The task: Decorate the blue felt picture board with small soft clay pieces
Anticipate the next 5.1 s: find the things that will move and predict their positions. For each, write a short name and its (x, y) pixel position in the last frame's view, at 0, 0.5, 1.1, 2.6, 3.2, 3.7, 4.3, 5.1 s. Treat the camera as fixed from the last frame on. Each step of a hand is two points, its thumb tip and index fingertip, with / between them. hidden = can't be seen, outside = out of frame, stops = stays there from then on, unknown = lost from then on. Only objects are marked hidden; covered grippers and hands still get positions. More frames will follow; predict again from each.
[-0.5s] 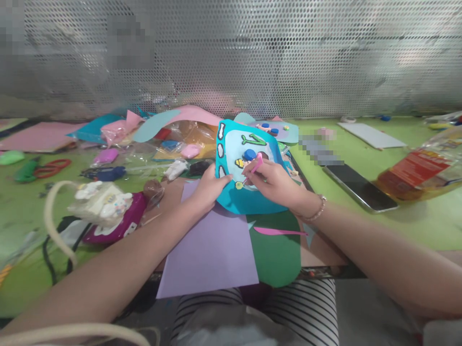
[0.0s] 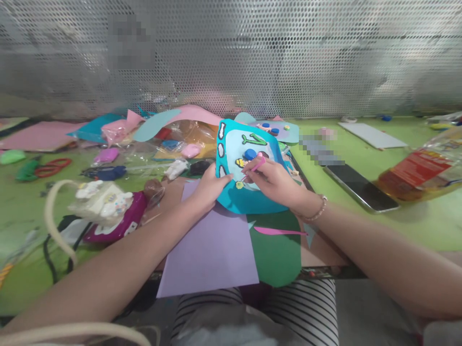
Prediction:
left hand: (237, 175)/(233, 164) (237, 175)/(233, 164) (237, 175)/(233, 164) (237, 175)/(233, 164) (243, 176)/(236, 163) (245, 186)/(241, 167) stops

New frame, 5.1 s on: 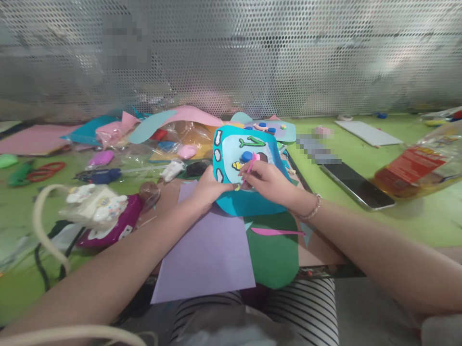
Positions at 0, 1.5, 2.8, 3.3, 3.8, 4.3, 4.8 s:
blue felt picture board: (250, 169) hidden (250, 169) (250, 169) (250, 169) (253, 172) (264, 195)
thin pink sculpting tool: (249, 169) (250, 168) (250, 168) (249, 169) (252, 166) (265, 152) (249, 174)
right hand: (245, 176)/(241, 178) (246, 174)/(242, 176) (246, 175)/(242, 178) (245, 176)/(241, 180) (246, 173)/(243, 176) (259, 156)/(255, 161) (243, 183)/(239, 181)

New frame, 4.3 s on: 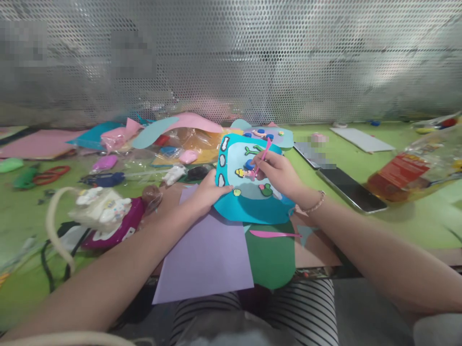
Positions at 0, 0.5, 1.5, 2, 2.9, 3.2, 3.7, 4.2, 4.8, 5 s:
blue felt picture board: (252, 177) (262, 199) (261, 200) (261, 200) (261, 201) (261, 200) (261, 200) (262, 208) (270, 222) (268, 222)
thin pink sculpting tool: (263, 158) (248, 179) (241, 184) (240, 185) (238, 185) (239, 185) (238, 186) (267, 155) (264, 158) (264, 160)
left hand: (238, 187)/(231, 172) (236, 191)/(237, 182) (231, 191)/(232, 175) (231, 191)/(231, 173) (232, 191)/(232, 174) (231, 191)/(231, 173) (232, 191)/(231, 174) (231, 193)/(237, 175) (233, 186)/(234, 167) (209, 172)/(205, 157)
right hand: (257, 162)/(253, 166) (242, 187)/(238, 185) (239, 190)/(236, 194) (238, 192)/(235, 195) (237, 192)/(233, 196) (238, 192)/(233, 196) (237, 193)/(233, 196) (258, 160)/(257, 164) (255, 163)/(255, 166) (258, 163)/(254, 167)

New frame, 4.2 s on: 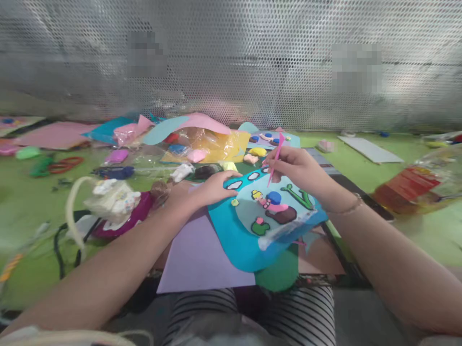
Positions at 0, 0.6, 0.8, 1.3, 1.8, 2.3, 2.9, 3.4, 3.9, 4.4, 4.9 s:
blue felt picture board: (267, 210) (275, 225) stops
thin pink sculpting tool: (276, 159) (272, 161) (272, 164) (258, 172) (248, 186) (247, 193) (247, 194) (248, 192) (254, 188) (269, 167) (264, 169)
black clay lump: (205, 172) (205, 172) (211, 172) (228, 171) (236, 184) (241, 190) (241, 190) (239, 189) (238, 185) (220, 173) (192, 176)
left hand: (236, 194)/(243, 177) (238, 187)/(240, 168) (216, 172)/(213, 157) (237, 178)/(235, 162) (244, 190)/(245, 177) (244, 195)/(245, 190) (244, 197)/(245, 191) (245, 194)/(247, 187) (244, 188)/(242, 185) (225, 178)/(219, 169) (239, 183)/(243, 178)
right hand: (266, 163)/(265, 167) (264, 166)/(263, 169) (266, 167)/(262, 169) (259, 174)/(250, 174) (249, 187)/(238, 189) (251, 191)/(245, 197) (249, 192)/(245, 197) (251, 190)/(246, 194) (252, 188)/(249, 191) (263, 166)/(273, 177) (255, 169)/(253, 178)

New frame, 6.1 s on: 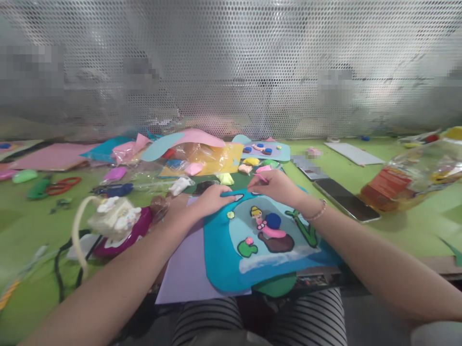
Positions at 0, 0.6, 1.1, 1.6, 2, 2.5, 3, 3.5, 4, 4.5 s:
blue felt picture board: (269, 233) (252, 194) (254, 197) (255, 197) (255, 198) (254, 199) (254, 198) (254, 198) (251, 197) (243, 183)
thin pink sculpting tool: (261, 179) (256, 184) (253, 192) (252, 193) (252, 193) (251, 193) (254, 192) (256, 188) (256, 185) (258, 181)
left hand: (241, 197)/(232, 204) (224, 178)/(221, 184) (229, 191)/(223, 190) (229, 193)/(222, 191) (229, 193)/(222, 191) (228, 194)/(222, 191) (228, 194)/(222, 191) (229, 193)/(224, 191) (225, 189)/(222, 182) (218, 181)/(214, 175)
right hand: (249, 189)/(249, 191) (247, 185)/(265, 196) (246, 196)/(248, 200) (243, 198)/(247, 203) (246, 195)/(252, 201) (246, 195)/(258, 203) (246, 195)/(252, 199) (247, 186)/(264, 198) (246, 191)/(252, 195) (247, 188)/(254, 192)

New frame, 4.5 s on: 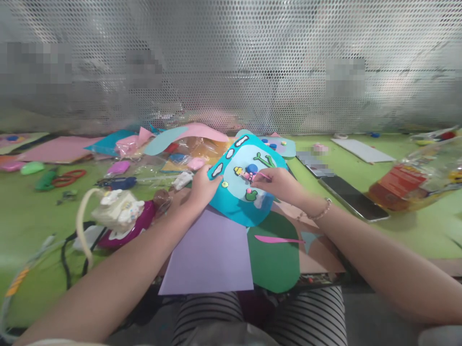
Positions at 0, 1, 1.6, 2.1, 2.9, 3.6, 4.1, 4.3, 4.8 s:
thin pink sculpting tool: (263, 177) (261, 180) (260, 180) (259, 180) (259, 180) (257, 185) (255, 190) stops
left hand: (221, 176)/(217, 171) (237, 191)/(242, 185) (238, 193)/(242, 182) (239, 193)/(244, 186) (232, 187)/(231, 174) (241, 199)/(245, 197) (244, 204)/(248, 200) stops
right hand: (251, 184)/(258, 188) (256, 188)/(254, 192) (258, 186)/(253, 186) (253, 185)/(255, 188) (252, 182)/(257, 188) (256, 188)/(249, 187) (254, 192)/(247, 193) stops

